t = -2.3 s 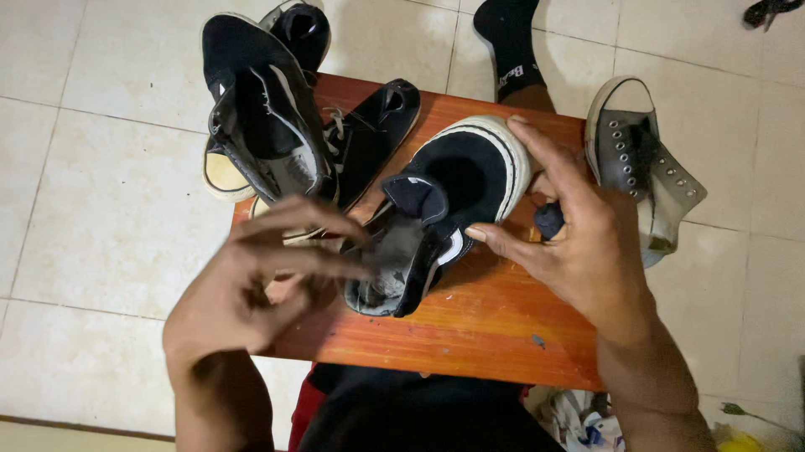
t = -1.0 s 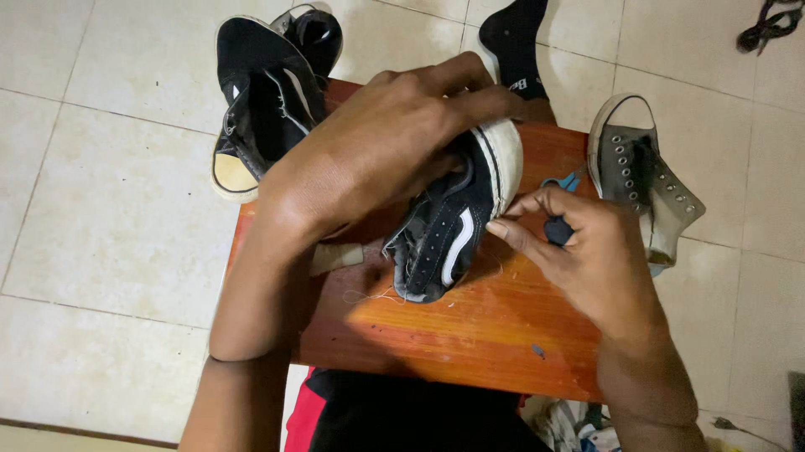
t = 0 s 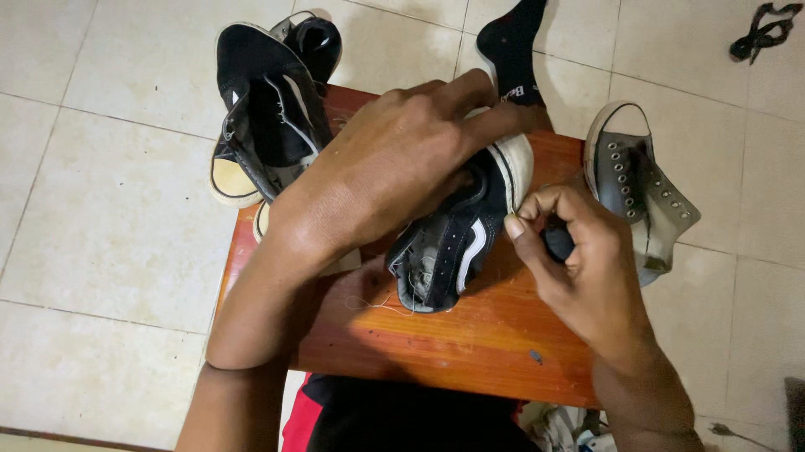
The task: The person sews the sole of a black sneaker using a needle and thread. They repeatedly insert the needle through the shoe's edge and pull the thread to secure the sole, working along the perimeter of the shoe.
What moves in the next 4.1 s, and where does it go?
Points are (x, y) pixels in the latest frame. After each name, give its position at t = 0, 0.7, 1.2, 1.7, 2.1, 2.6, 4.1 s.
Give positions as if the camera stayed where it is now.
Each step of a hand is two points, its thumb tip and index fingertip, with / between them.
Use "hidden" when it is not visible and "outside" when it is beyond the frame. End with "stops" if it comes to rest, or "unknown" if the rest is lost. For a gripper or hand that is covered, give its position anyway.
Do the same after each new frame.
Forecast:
sewing awl with dark handle: (557, 239) (595, 252) (611, 243) (632, 204) (554, 232) (543, 224) (585, 233)
white stitching thread: (514, 215) (536, 223) (539, 239) (547, 176) hidden hidden (517, 203)
left hand: (466, 147)/(540, 114) (483, 169)/(548, 113) (460, 174)/(538, 121) (449, 153)/(524, 107) (443, 150)/(523, 107) (463, 156)/(536, 108) (473, 164)/(536, 109)
right hand: (510, 225)/(524, 226) (544, 233)/(532, 211) (566, 228)/(547, 235) (595, 172)/(590, 170) (528, 250)/(522, 206) (519, 244)/(528, 208) (521, 218)/(545, 221)

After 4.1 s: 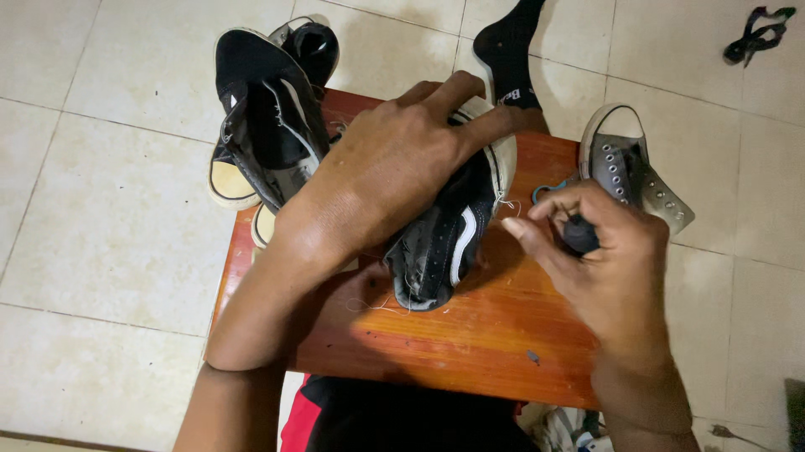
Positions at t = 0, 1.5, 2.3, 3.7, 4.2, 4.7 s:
sewing awl with dark handle: (576, 234) (566, 232) (566, 261) (569, 241) (569, 231) (578, 246)
white stitching thread: (509, 205) (501, 210) (515, 235) (504, 224) (511, 210) hidden
left hand: (465, 166)/(526, 112) (466, 165)/(528, 111) (481, 199)/(531, 113) (455, 167)/(519, 124) (461, 178)/(526, 128) (445, 168)/(516, 121)
right hand: (514, 219)/(537, 221) (496, 221)/(508, 214) (532, 274)/(544, 266) (501, 241)/(519, 241) (498, 220)/(515, 218) (521, 249)/(538, 251)

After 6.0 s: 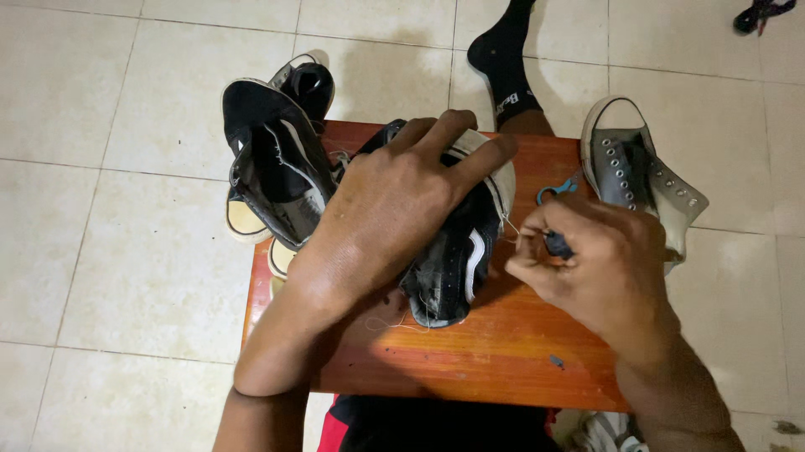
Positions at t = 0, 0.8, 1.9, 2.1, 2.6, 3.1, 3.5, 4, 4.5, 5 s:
black sneaker with white side stripe: (460, 234) (458, 234) (467, 236) (470, 236) (483, 219) (492, 225) (485, 223) (484, 225) (475, 233) (454, 239)
sewing awl with dark handle: (557, 245) (562, 247) (563, 234) (570, 234) (578, 232) (585, 238) (580, 237) (575, 240) (572, 248) (562, 246)
left hand: (455, 193)/(500, 142) (460, 194)/(501, 134) (459, 197)/(508, 124) (451, 220)/(469, 140) (457, 260)/(456, 242) (456, 265)/(442, 253) (444, 281)/(431, 280) (435, 279)/(401, 316) (425, 258)/(407, 228) (418, 187)/(512, 149)
right hand: (533, 247)/(536, 245) (513, 226)/(509, 217) (497, 251)/(536, 145) (503, 248)/(529, 148) (511, 247)/(539, 140) (512, 255)/(548, 150) (508, 254)/(545, 145) (507, 249)/(550, 147) (503, 256)/(541, 151) (496, 273)/(520, 191)

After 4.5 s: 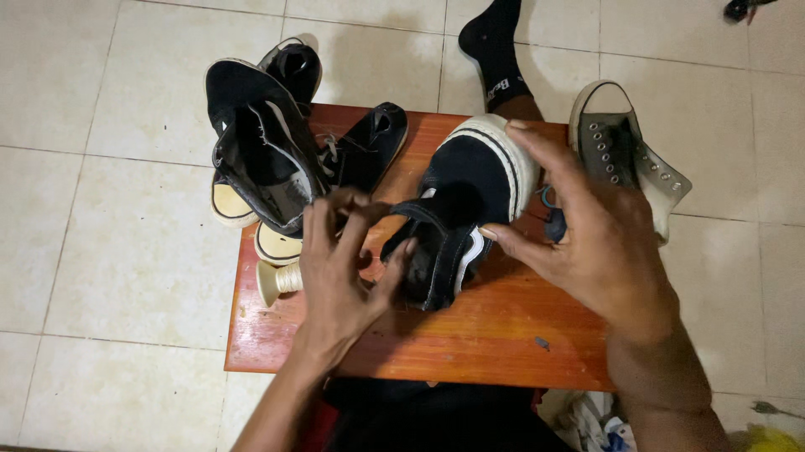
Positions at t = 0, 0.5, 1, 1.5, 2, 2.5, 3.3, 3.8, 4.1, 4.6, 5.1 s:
black sneaker with white side stripe: (460, 211) (439, 217) (424, 214) (425, 218) (431, 219) (436, 218) (441, 211) (433, 212) stops
sewing awl with dark handle: (555, 225) (546, 224) (526, 219) (527, 221) (525, 233) (556, 234) (566, 235) (585, 189) (532, 222) (521, 215) (515, 214)
white stitching thread: hidden hidden (463, 213) (463, 214) (476, 215) (491, 219) (493, 236) hidden hidden hidden hidden
left hand: (411, 237)/(393, 207) (403, 165)/(496, 125) (406, 158)/(469, 116) (416, 159)/(467, 118) (426, 162)/(483, 119) (436, 162)/(501, 100) (432, 163)/(497, 114) (428, 159)/(477, 105) stops
right hand: (488, 235)/(525, 127) (481, 252)/(505, 170) (460, 224)/(474, 213) (458, 220)/(472, 213) (485, 234)/(490, 229) (499, 234)/(493, 219) (510, 227)/(500, 234) (556, 180)/(556, 152) (510, 238)/(494, 196) (500, 232)/(498, 202) (494, 231)/(490, 204)

